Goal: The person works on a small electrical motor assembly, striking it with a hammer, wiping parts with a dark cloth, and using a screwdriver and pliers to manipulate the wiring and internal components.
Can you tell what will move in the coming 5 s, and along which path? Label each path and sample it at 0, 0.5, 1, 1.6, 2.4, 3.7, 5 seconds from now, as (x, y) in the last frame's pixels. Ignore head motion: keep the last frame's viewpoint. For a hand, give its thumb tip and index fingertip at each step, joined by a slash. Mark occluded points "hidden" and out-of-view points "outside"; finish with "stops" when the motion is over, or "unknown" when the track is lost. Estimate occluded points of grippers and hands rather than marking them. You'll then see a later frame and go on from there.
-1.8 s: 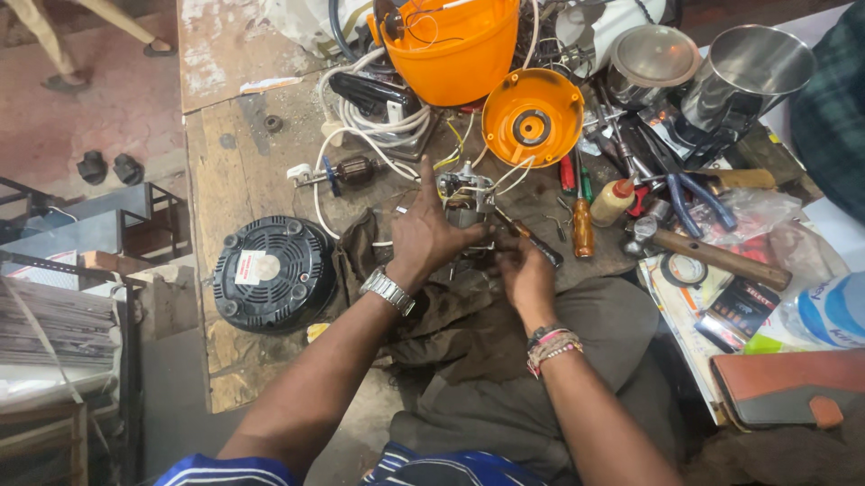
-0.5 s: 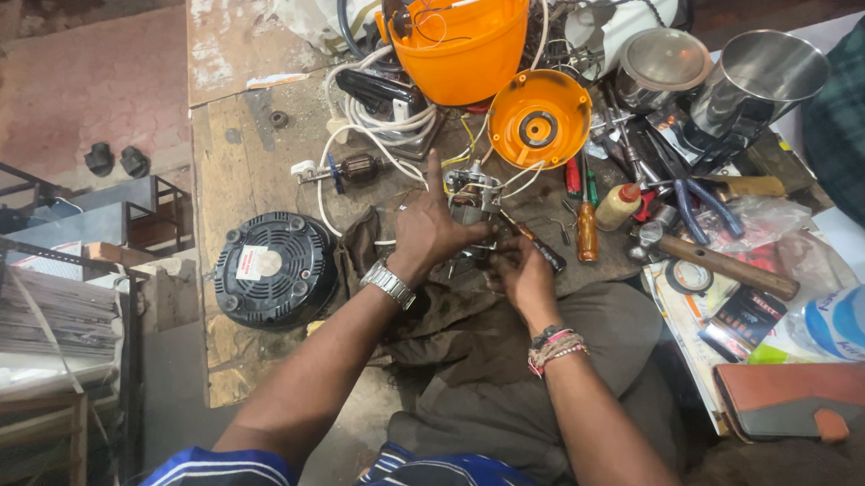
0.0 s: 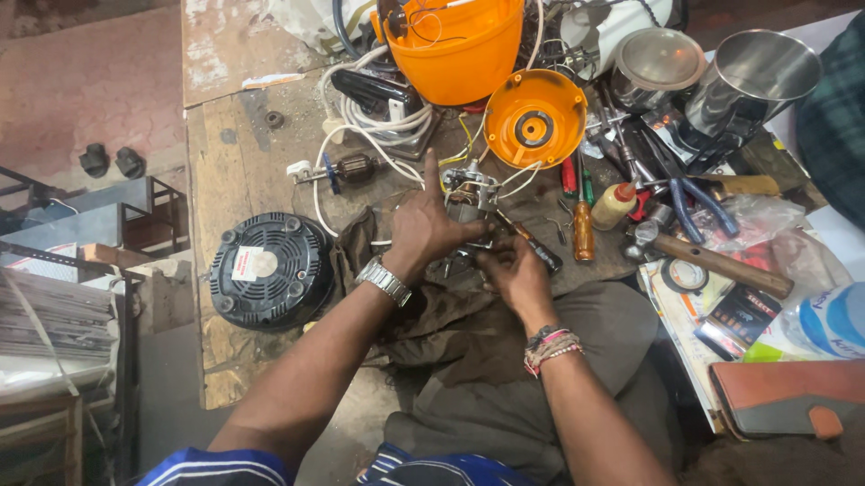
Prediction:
left hand: (485, 231)/(420, 151) (484, 233)/(421, 149) (476, 244)/(442, 146) (494, 224)/(455, 178) (483, 218)/(442, 176) (496, 221)/(454, 179) (494, 220)/(451, 179)
right hand: (480, 256)/(494, 247) (481, 258)/(496, 252) (484, 266)/(496, 240) (475, 266)/(485, 245) (556, 234)/(566, 223) (550, 227)/(548, 225) (538, 232)/(544, 223)

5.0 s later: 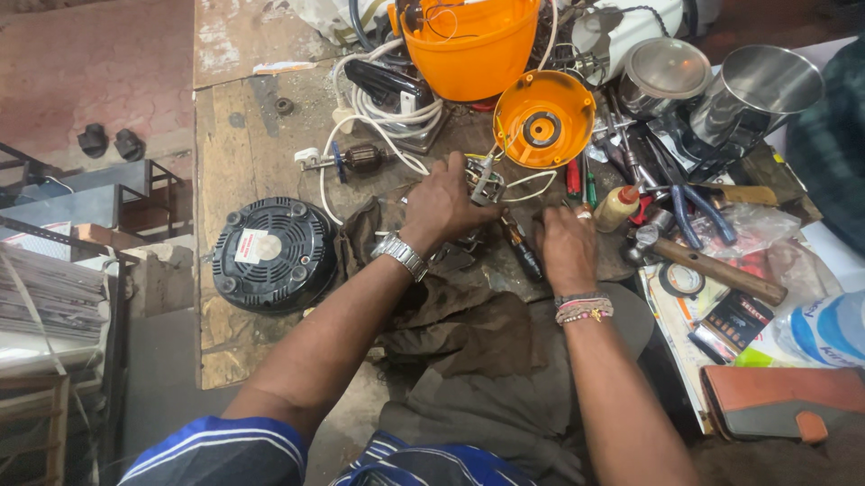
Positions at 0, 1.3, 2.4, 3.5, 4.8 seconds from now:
right hand: (539, 227)/(546, 219) (533, 210)/(531, 204) (531, 214)/(537, 200) (537, 214)/(540, 205) (539, 210)/(541, 201)

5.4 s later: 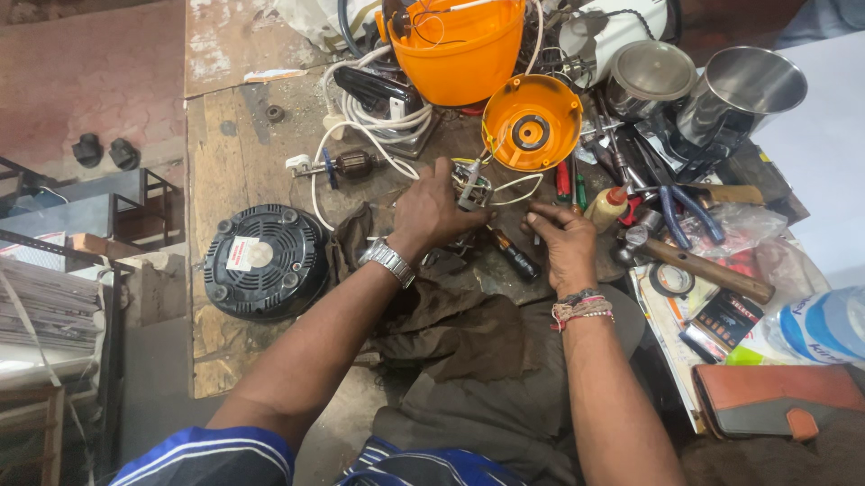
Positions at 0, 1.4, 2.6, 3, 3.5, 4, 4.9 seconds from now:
right hand: (530, 217)/(532, 206) (534, 227)/(529, 219) (548, 237)/(545, 223) (545, 232)/(544, 230) (539, 229)/(537, 222) (522, 222)/(533, 205) (492, 191)/(493, 181)

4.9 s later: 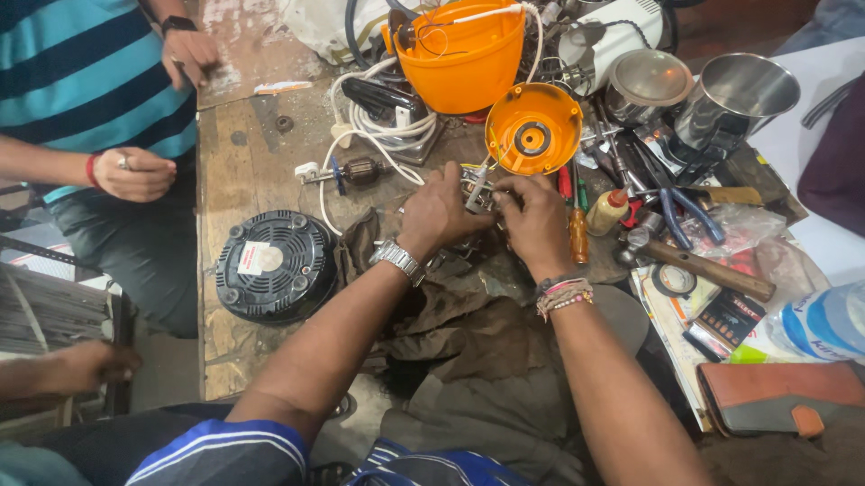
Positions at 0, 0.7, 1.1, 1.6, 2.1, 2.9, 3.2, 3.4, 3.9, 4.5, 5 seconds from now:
right hand: (498, 195)/(499, 186) (511, 200)/(526, 188) (508, 194)/(523, 185) (498, 193)/(517, 184) (504, 196)/(523, 189) (503, 201)/(526, 196) (503, 199)/(526, 191) (501, 199)/(522, 192) (498, 197)/(520, 184) (511, 207)/(514, 198) (508, 213)/(508, 202)

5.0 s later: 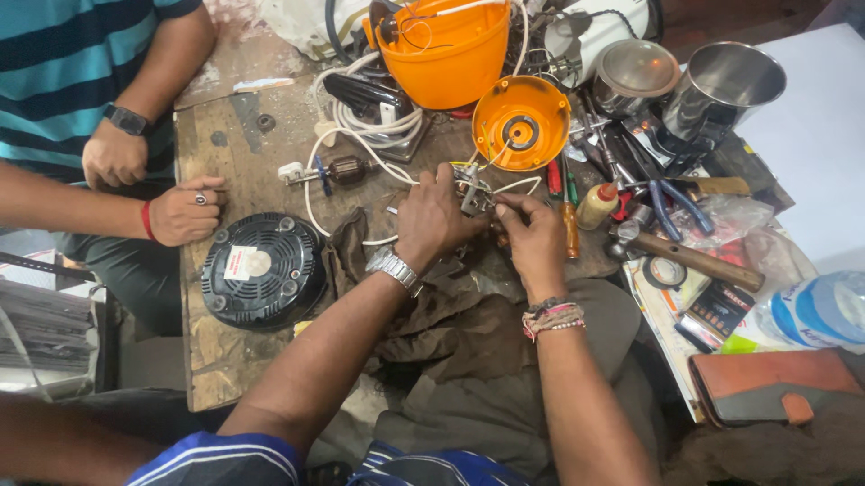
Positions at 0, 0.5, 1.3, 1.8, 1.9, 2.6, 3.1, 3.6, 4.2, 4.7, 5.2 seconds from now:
small metal electric motor assembly with wires: (470, 200) (471, 200) (455, 219) stops
left hand: (488, 219)/(447, 180) (491, 222)/(448, 181) (477, 207)/(461, 169) stops

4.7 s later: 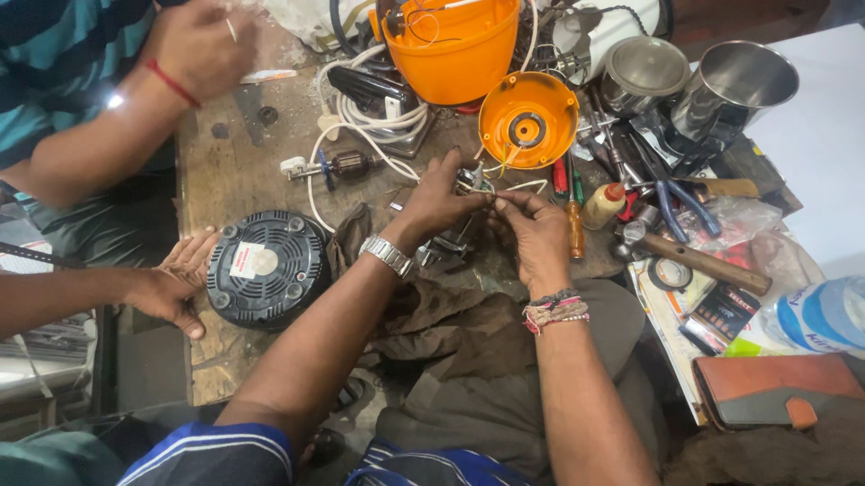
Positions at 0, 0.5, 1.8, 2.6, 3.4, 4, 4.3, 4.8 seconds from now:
left hand: (486, 200)/(470, 163) (485, 199)/(471, 163) (484, 198)/(473, 163) (482, 182)/(470, 160) (481, 193)/(473, 164) stops

